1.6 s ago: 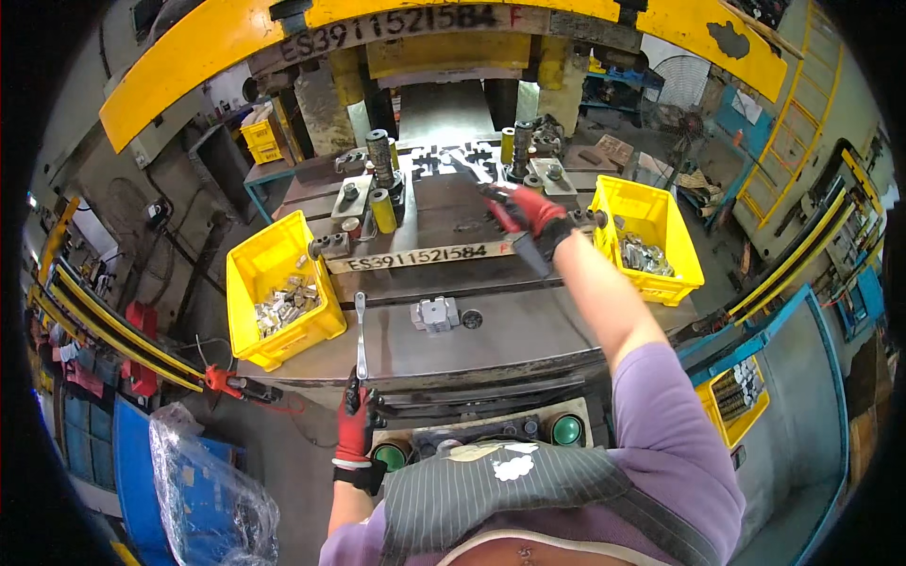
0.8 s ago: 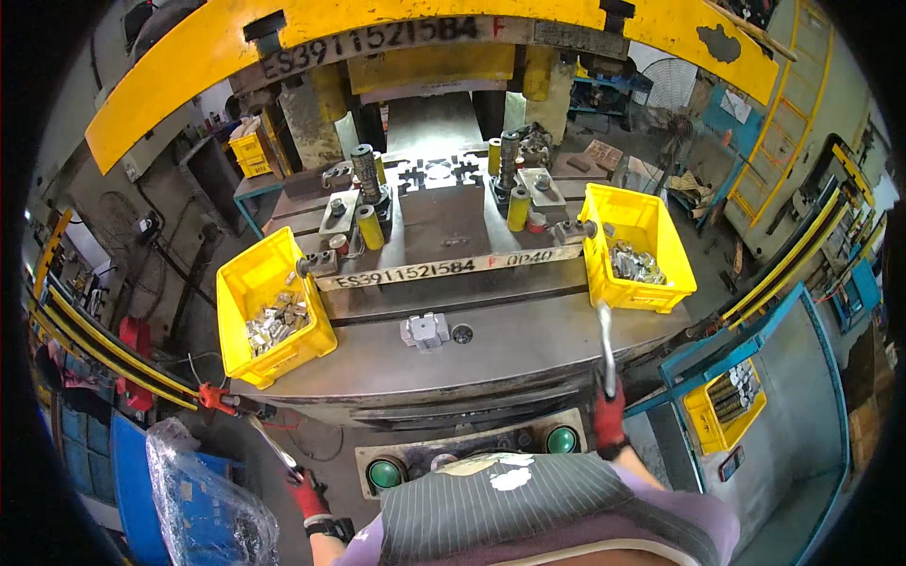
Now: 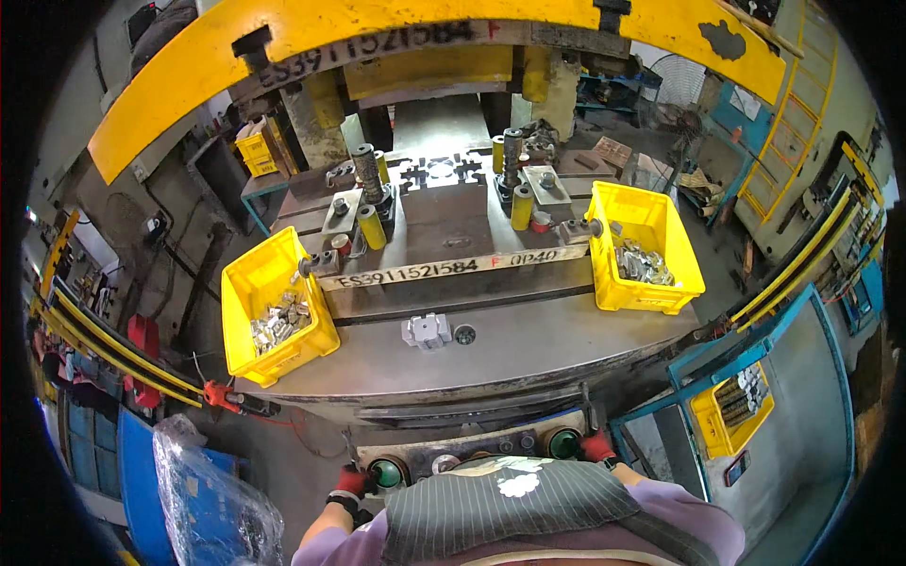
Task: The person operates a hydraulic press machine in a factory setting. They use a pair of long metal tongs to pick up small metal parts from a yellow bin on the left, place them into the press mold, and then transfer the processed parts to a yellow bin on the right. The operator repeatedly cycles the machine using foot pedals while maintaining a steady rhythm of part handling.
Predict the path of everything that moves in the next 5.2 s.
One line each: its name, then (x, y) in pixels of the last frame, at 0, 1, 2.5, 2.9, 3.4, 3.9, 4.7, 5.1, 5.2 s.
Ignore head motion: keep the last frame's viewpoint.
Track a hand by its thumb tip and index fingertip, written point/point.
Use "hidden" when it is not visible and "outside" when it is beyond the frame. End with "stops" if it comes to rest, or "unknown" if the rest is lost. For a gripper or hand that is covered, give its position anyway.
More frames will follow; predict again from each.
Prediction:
long metal tongs: (350, 447) (263, 439) (360, 305) (253, 357) (341, 334) (334, 346) (322, 349) (289, 444) (310, 458)
long metal tongs: (589, 416) (582, 300) (645, 303) (634, 309) (454, 351) (461, 173) (451, 187) (639, 360) (639, 387)
flat metal plate: (426, 330) (426, 330) (426, 330) (426, 330) (422, 327) (431, 152) (438, 167) stops
small stamped metal piece: hidden hidden (375, 252) (238, 310) hidden hidden hidden hidden hidden
left hand: (375, 476)/(369, 474) (304, 458)/(306, 454) (362, 360)/(363, 352) (281, 397)/(273, 383) (352, 393)/(341, 375) (351, 406)/(334, 385) (342, 409)/(332, 394) (322, 472)/(313, 467) (339, 478)/(334, 474)
right hand: (574, 447)/(573, 441) (577, 364)/(591, 340) (626, 342)/(638, 335) (616, 347)/(625, 340) (495, 398)/(494, 364) (490, 218)/(495, 200) (466, 200)/(456, 209) (610, 391)/(612, 385) (608, 411)/(610, 409)

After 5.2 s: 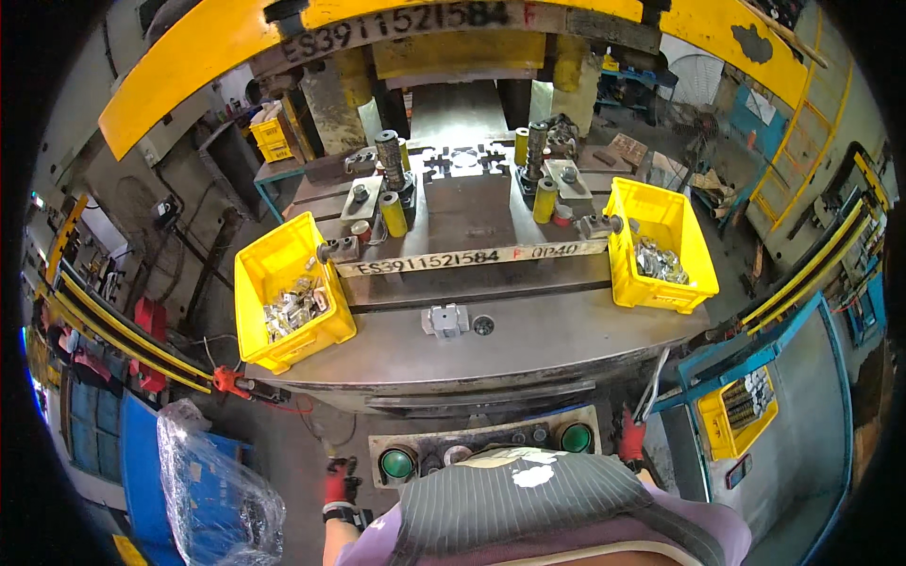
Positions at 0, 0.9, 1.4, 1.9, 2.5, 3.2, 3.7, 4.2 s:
long metal tongs: (323, 441) (362, 434) (323, 443) (355, 327) (451, 181) (287, 304) (314, 320) (409, 332)
long metal tongs: (651, 386) (604, 410) (645, 387) (496, 183) (578, 244) (660, 309) (476, 343) (500, 172)
flat metal plate: (444, 320) (444, 320) (444, 320) (444, 320) (444, 320) (444, 320) (444, 319) (465, 162)
small stamped metal piece: hidden hidden hidden (453, 159) (458, 157) (278, 252) hidden hidden
small stamped metal piece: hidden hidden hidden (475, 158) (549, 194) hidden hidden hidden
left hand: (351, 462)/(346, 458) (389, 459)/(382, 466) (346, 459)/(349, 457) (364, 386)/(365, 380) (441, 211)/(435, 197) (312, 371)/(305, 353) (324, 376)/(327, 369) (407, 401)/(397, 380)
right hand: (620, 408)/(622, 407) (586, 437)/(588, 432) (616, 413)/(626, 406) (506, 231)/(517, 204) (572, 308)/(585, 283) (631, 359)/(643, 349) (510, 392)/(512, 360) (521, 204)/(526, 196)

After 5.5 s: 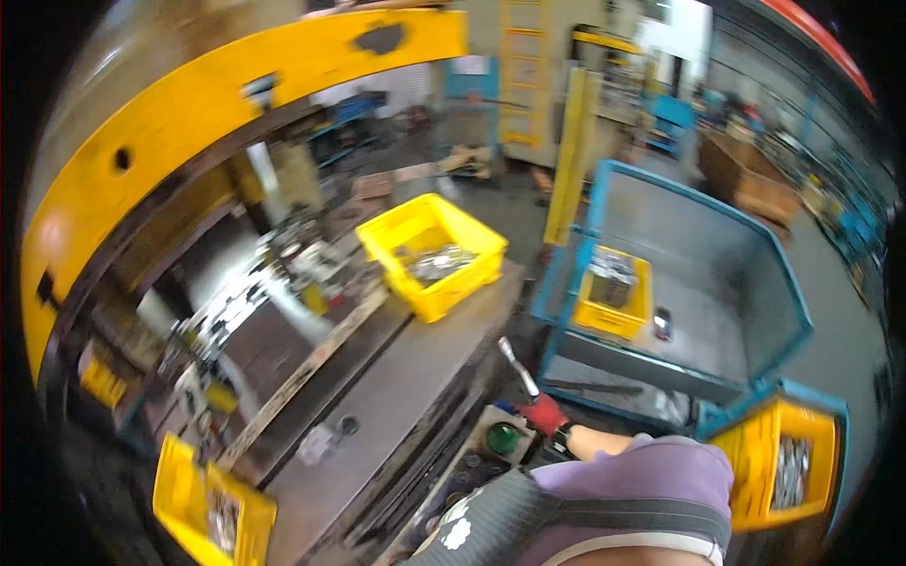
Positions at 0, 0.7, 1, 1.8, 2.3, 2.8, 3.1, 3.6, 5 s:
long metal tongs: hidden hidden hidden outside (301, 485) (231, 333) (225, 317) (248, 482) (276, 516)
long metal tongs: (518, 368) (501, 400) (501, 404) (434, 337) (255, 296) (354, 319) (462, 301) (473, 300) (294, 388)
small stamped metal piece: hidden hidden hidden hidden hidden (227, 310) (221, 279) (215, 444) hidden
left hand: (349, 549)/(337, 547) (379, 510)/(373, 506) outside/(387, 564) outside (353, 520)/(340, 516) (246, 362)/(237, 356) (238, 358)/(246, 354) (292, 517)/(289, 512) (325, 543)/(312, 538)
right hand: (511, 407)/(513, 403) (507, 432)/(513, 424) (509, 432)/(510, 425) (473, 377)/(470, 359) (284, 309)/(282, 296) (407, 363)/(401, 344) (489, 342)/(487, 322) (481, 329)/(481, 320) (357, 406)/(337, 380)

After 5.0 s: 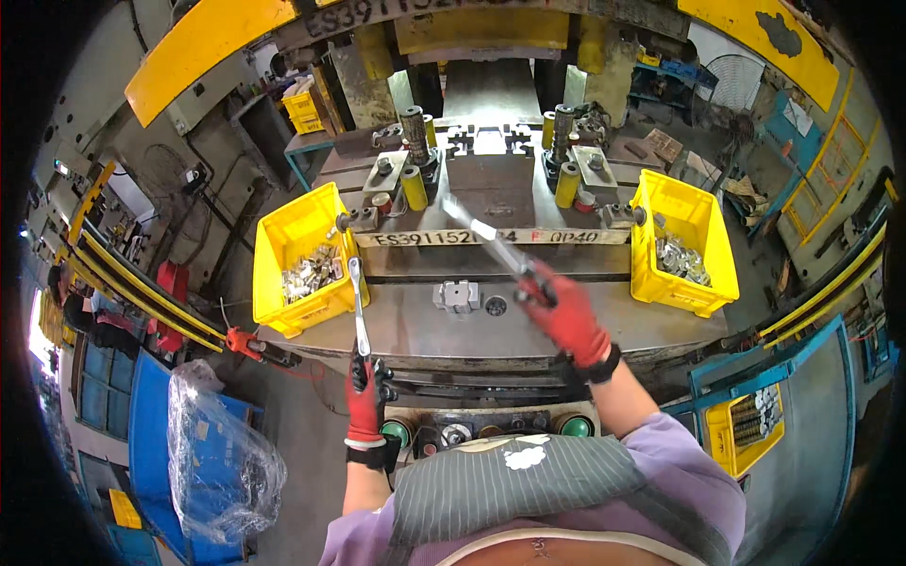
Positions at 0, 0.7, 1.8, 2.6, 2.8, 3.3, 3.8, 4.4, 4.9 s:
long metal tongs: (360, 311) (374, 311) (413, 244) (409, 252) (394, 249) (390, 266) (354, 324) (333, 319) (324, 419)
long metal tongs: (491, 241) (505, 295) (508, 293) (497, 314) (498, 317) (529, 244) (516, 149) (506, 157) (620, 387)
flat metal plate: (457, 296) (462, 288) (462, 290) (456, 296) (460, 291) (489, 196) (492, 139) stops
left hand: (371, 363)/(366, 350) (386, 365)/(382, 352) (440, 293)/(420, 280) (430, 294)/(418, 287) (414, 291)/(422, 289) (392, 313)/(408, 303) (376, 373)/(381, 363) (363, 372)/(363, 358) (352, 437)/(347, 434)
right hand: (527, 303)/(533, 268) (527, 342)/(531, 318) (542, 333)/(538, 322) (530, 368)/(532, 336) (525, 364)/(527, 336) (552, 307)/(555, 280) (530, 176)/(540, 165) (517, 165)/(511, 174) (608, 414)/(616, 406)

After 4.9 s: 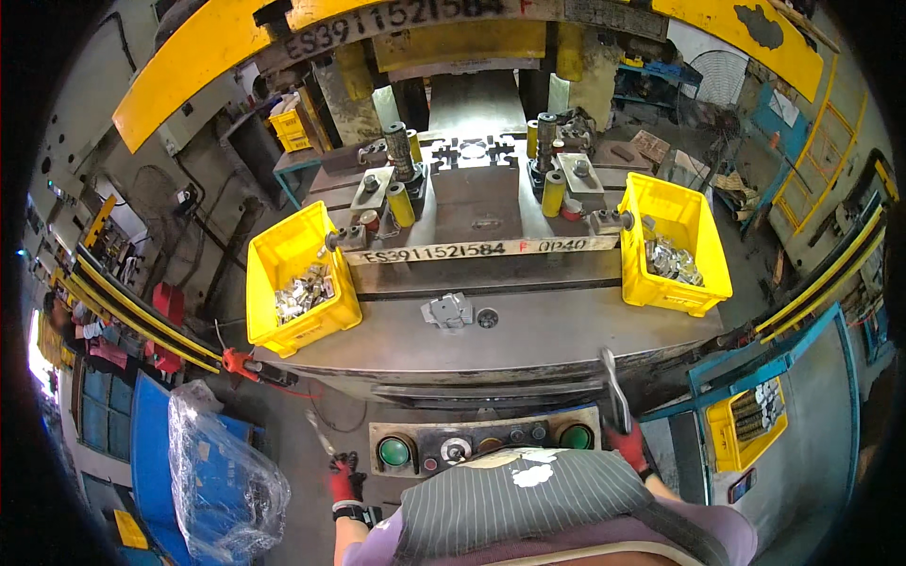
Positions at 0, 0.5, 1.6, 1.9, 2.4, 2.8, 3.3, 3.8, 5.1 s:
long metal tongs: (323, 436) (359, 432) (349, 459) (282, 387) (388, 310) (456, 174) (458, 169) (414, 297) (348, 306)
long metal tongs: (617, 392) (601, 409) (636, 401) (588, 265) (517, 140) (567, 190) (637, 292) (671, 285) (498, 335)
small stamped metal piece: hidden hidden hidden hidden hidden (470, 142) (483, 123) (443, 233) hidden
small stamped metal piece: hidden hidden hidden hidden (497, 137) (537, 141) (616, 229) (658, 224) hidden
left hand: (351, 453)/(347, 450) (390, 455)/(378, 450) (357, 466)/(360, 464) (315, 418)/(316, 411) (392, 368)/(388, 356) (449, 210)/(446, 201) (437, 219)/(449, 214) (391, 376)/(390, 405) (362, 365)/(355, 348)
right hand: (606, 419)/(614, 411) (585, 438)/(594, 426) (615, 438)/(621, 430) (604, 332)/(620, 302) (535, 160)/(541, 148) (581, 254)/(587, 235) (654, 364)/(639, 348) (658, 356)/(672, 336) (535, 391)/(539, 356)

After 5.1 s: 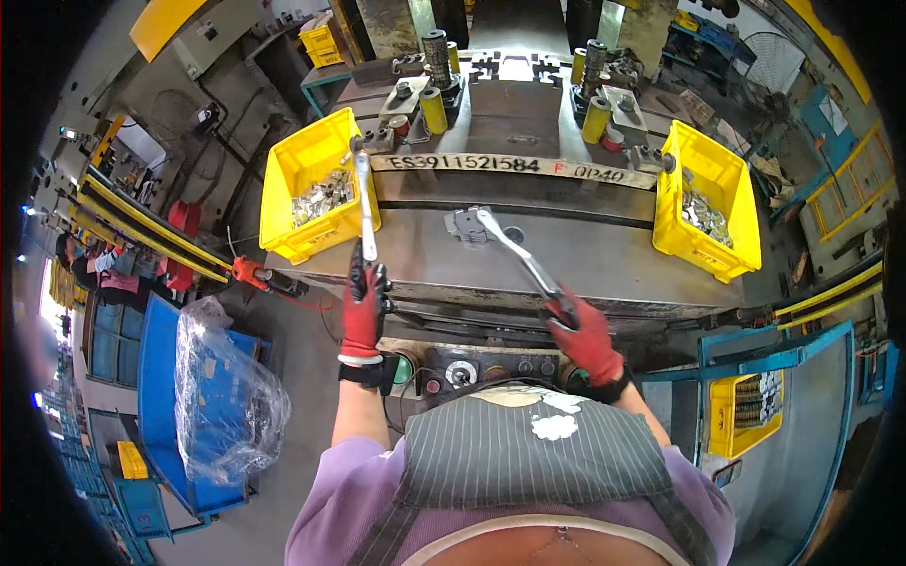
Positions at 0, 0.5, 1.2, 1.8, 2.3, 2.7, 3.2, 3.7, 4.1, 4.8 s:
long metal tongs: (365, 209) (358, 237) (377, 238) (301, 262) (370, 356) (365, 349) (364, 352) (353, 363) (284, 295) (493, 97)
long metal tongs: (521, 255) (552, 138) (538, 88) (598, 121) (628, 358) (614, 358) (611, 356) (617, 372) (604, 176) (594, 96)
flat metal plate: (470, 225) (526, 87) (516, 69) (516, 67) (516, 67) (516, 67) (516, 67) (516, 67) (516, 67) hidden
left hand: (374, 273)/(369, 255) (366, 292)/(360, 271) (383, 299)/(369, 272) (330, 313)/(330, 302) (380, 381)/(379, 377) (385, 385)/(380, 378) (389, 374)/(382, 373) (361, 376)/(363, 374) (315, 327)/(317, 323) (478, 140)/(475, 129)
right hand: (553, 321)/(562, 283) (547, 207)/(568, 173) (544, 101)/(535, 104) (588, 169)/(580, 169) (603, 389)/(613, 377) (589, 377)/(593, 370) (589, 380)/(593, 366) (617, 378)/(618, 375) (596, 249)/(621, 216) (602, 150)/(599, 137)

